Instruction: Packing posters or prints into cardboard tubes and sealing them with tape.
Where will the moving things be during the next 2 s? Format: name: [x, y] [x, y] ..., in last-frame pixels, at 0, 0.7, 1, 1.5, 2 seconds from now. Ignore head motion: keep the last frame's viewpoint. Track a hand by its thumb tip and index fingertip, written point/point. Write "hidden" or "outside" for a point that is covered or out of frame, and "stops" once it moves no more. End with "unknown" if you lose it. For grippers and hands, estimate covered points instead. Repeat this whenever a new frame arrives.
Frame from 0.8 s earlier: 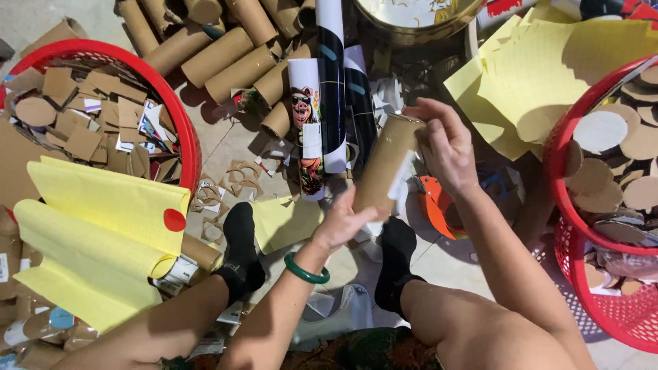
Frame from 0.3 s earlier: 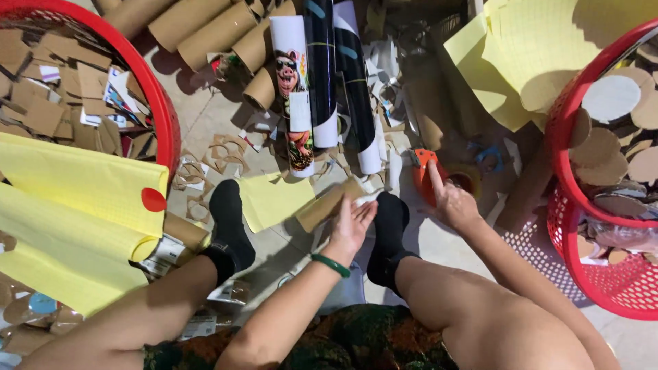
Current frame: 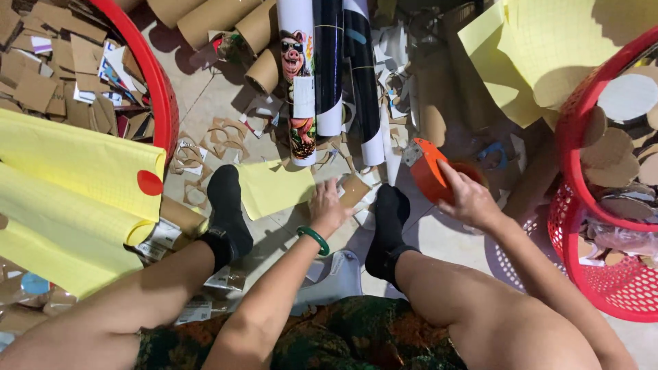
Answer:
orange tape dispenser: [435, 173] [462, 206] [482, 198] [463, 184] [395, 189]
plain brown cardboard tube: [429, 108] [411, 166] [399, 92] [419, 65] [419, 65]
left hand: [352, 205]/[334, 183] [411, 166]/[411, 173] [406, 132]/[392, 102] [399, 146]/[412, 151] [332, 163]/[333, 161]
right hand: [436, 201]/[444, 157] [477, 237]/[469, 194] [496, 238]/[489, 189] [487, 220]/[481, 171] [407, 212]/[401, 178]

